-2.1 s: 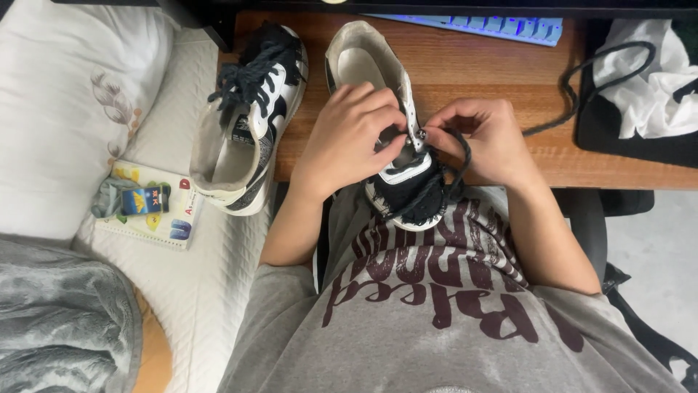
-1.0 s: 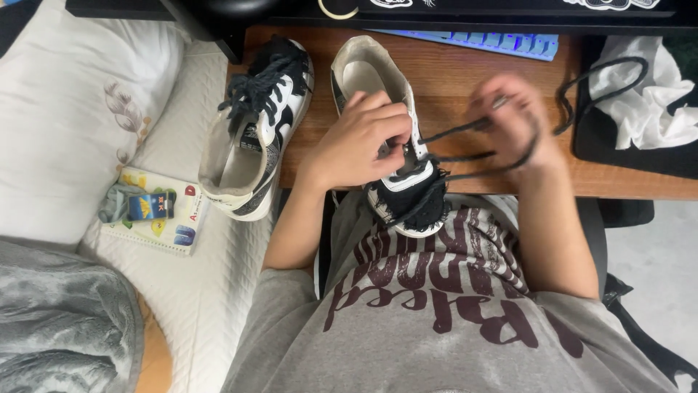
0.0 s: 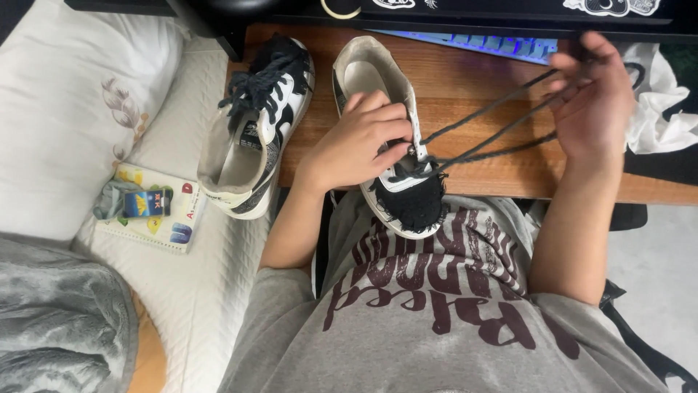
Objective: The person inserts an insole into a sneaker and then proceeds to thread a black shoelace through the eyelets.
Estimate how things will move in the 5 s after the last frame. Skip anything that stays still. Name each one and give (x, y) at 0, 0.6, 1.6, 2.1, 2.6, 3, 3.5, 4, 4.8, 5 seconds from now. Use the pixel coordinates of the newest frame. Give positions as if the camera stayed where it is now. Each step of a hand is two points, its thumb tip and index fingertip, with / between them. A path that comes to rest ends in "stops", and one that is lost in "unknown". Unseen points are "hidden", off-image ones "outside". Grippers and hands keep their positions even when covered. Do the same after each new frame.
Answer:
black shoelace: (518, 118) (483, 118) (423, 134) (401, 121) (393, 102) (389, 104) (387, 129) (379, 126) (384, 134) (367, 123)
left hand: (408, 151)/(405, 148) (404, 144)/(394, 147) (403, 123)/(394, 125) (405, 121)/(396, 125) (426, 121)/(413, 112) (384, 90)/(391, 95) (412, 116)/(399, 130) (422, 131)/(404, 126) (419, 124)/(406, 129) (403, 101)/(396, 116)
right hand: (586, 72)/(587, 41) (410, 143)/(407, 130) (408, 144)/(412, 136) (414, 139)/(418, 127) stops

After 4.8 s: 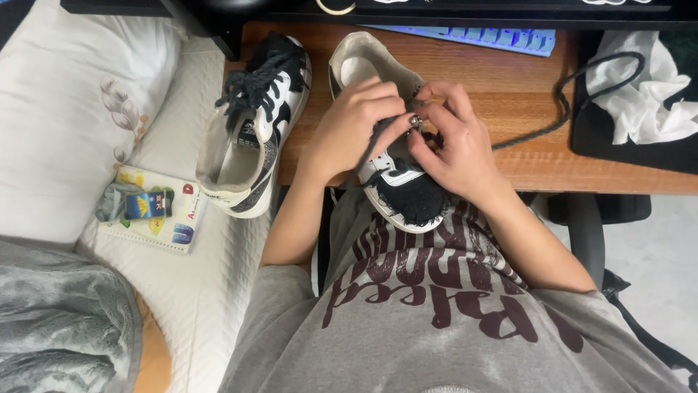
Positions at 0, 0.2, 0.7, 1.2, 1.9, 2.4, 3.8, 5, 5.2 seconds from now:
black and white sneaker: (387, 134) (385, 134) (384, 134) (386, 134) (385, 134) (383, 134) (414, 115) (392, 117) (398, 113)
black shoelace: (380, 131) (363, 120) (373, 134) (332, 118) (388, 145) (389, 134) (527, 146) (444, 164) (436, 164)
left hand: (414, 120)/(401, 126) (398, 98)/(391, 113) (412, 113)/(400, 122) (350, 58)/(366, 66) (415, 140)/(405, 130) (379, 90)/(371, 98) (356, 63)/(360, 51) (405, 138)/(412, 130) (403, 142)/(411, 131)
right hand: (414, 131)/(416, 120) (413, 133)/(415, 121) (413, 131)/(417, 113) (424, 161)/(422, 103) (450, 126)/(441, 112) (442, 125)/(419, 118) (610, 107)/(589, 86) (434, 151)/(441, 157) (422, 152)/(429, 156)

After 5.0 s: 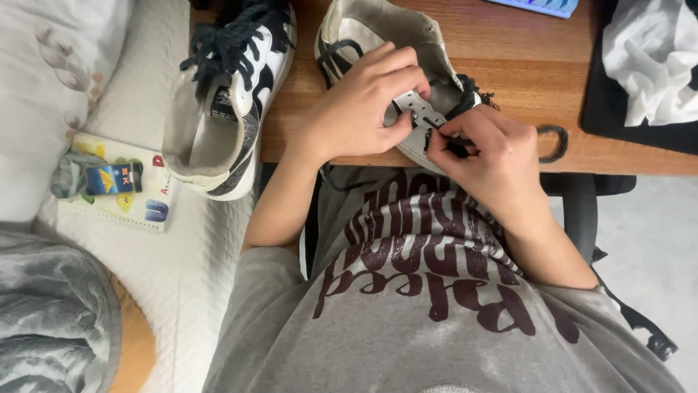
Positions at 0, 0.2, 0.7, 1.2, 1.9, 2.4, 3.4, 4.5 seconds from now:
black and white sneaker: (398, 87) (405, 82) (411, 85) (416, 89) stops
black shoelace: (453, 142) (444, 143) (456, 131) (440, 118) (448, 65) (443, 114) (439, 95) (440, 94)
left hand: (411, 112)/(419, 103) (408, 116)/(419, 104) (428, 129)/(420, 104) (424, 127)/(411, 108) (428, 126)/(404, 111) (427, 125)/(404, 103) (425, 128)/(403, 107) (424, 122)/(401, 107)
right hand: (442, 127)/(450, 135) (429, 128)/(437, 133) (449, 113)/(436, 93) (432, 112)/(427, 112) outside (424, 105)/(426, 96) (449, 92)/(432, 59) (433, 103)/(425, 86)

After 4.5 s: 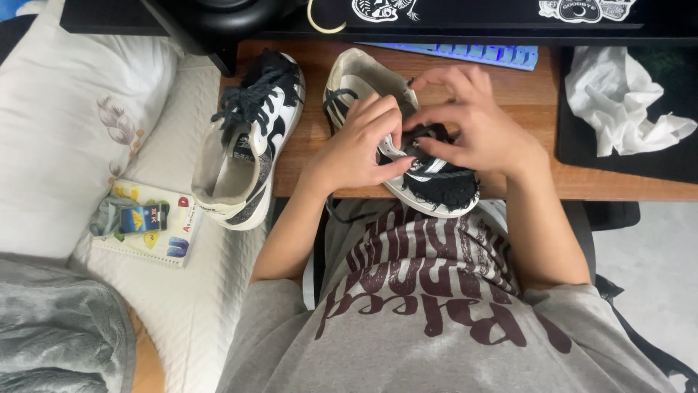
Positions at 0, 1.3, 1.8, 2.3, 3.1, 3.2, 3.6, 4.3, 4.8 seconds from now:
black and white sneaker: (399, 134) (396, 136) (395, 135) (396, 135) (387, 135) (385, 135) (373, 141) stops
black shoelace: (423, 135) (424, 124) (419, 144) (440, 113) (412, 151) (411, 151) (445, 142) (487, 161) (459, 200)
left hand: (411, 159)/(390, 147) (409, 159)/(390, 148) (396, 148)/(389, 146) (401, 156)/(391, 149) (380, 131)/(373, 139) (376, 132)/(371, 138) (365, 134)/(352, 142) (385, 128)/(383, 130) (378, 128)/(384, 130)
right hand: (417, 144)/(410, 130) (442, 101)/(436, 98) (411, 150)/(406, 141) (468, 74)/(470, 73) (417, 142)/(417, 135) (420, 147)/(420, 138) (498, 142)/(494, 121) (608, 106)/(561, 102) (454, 128)/(454, 117)

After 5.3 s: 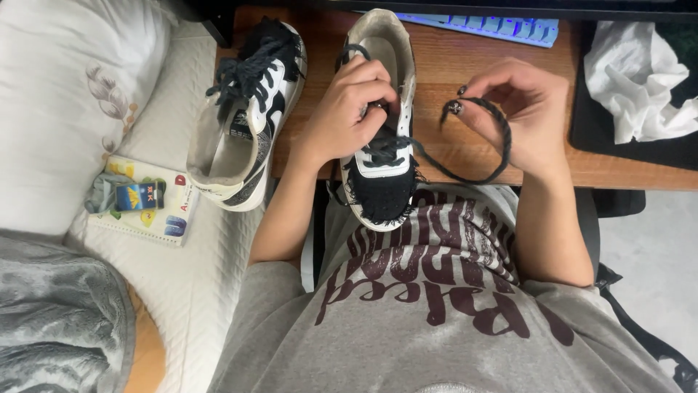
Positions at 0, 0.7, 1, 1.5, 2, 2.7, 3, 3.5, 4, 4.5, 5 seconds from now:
black shoelace: (474, 180) (465, 187) (463, 190) (458, 187) (456, 184) (459, 190) (452, 179) (447, 182) (438, 179) (439, 180) (437, 171)
left hand: (379, 103)/(390, 111) (406, 116)/(391, 118) (401, 113)/(387, 120) (403, 107)/(392, 117) (382, 104)/(389, 113) (377, 118)/(382, 102) (379, 144)/(382, 128) (389, 129)/(385, 122) (384, 115)/(373, 113) (383, 114)/(369, 116) (388, 116)/(392, 107)
right hand: (456, 103)/(468, 92) (447, 103)/(454, 95) (443, 107)/(431, 100) (434, 112)/(435, 104) (428, 116)/(423, 108) (456, 92)/(442, 86) (435, 109)/(418, 97) (450, 102)/(430, 115) (433, 111)/(438, 114) (431, 108)/(430, 115) (422, 116)/(422, 119)

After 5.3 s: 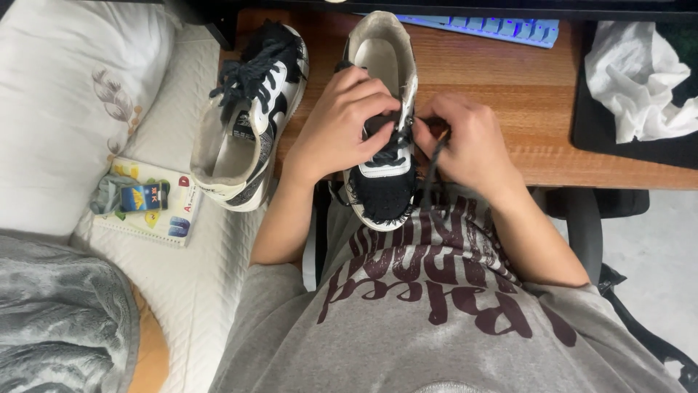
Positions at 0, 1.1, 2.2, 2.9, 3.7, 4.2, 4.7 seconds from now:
black shoelace: (431, 164) (503, 99) (386, 105) (394, 125) (386, 139) stops
left hand: (396, 126)/(400, 109) (387, 115)/(388, 120) (353, 79)/(361, 81) (408, 117)/(407, 86) (372, 70)/(370, 39) (375, 86)/(378, 79) (393, 103)/(393, 93)
right hand: (421, 120)/(426, 131) (579, 45)/(590, 51) (400, 117)/(402, 100) (400, 109)/(404, 100) (450, 99)/(428, 83) (451, 96)/(431, 83) (445, 96)/(422, 91)

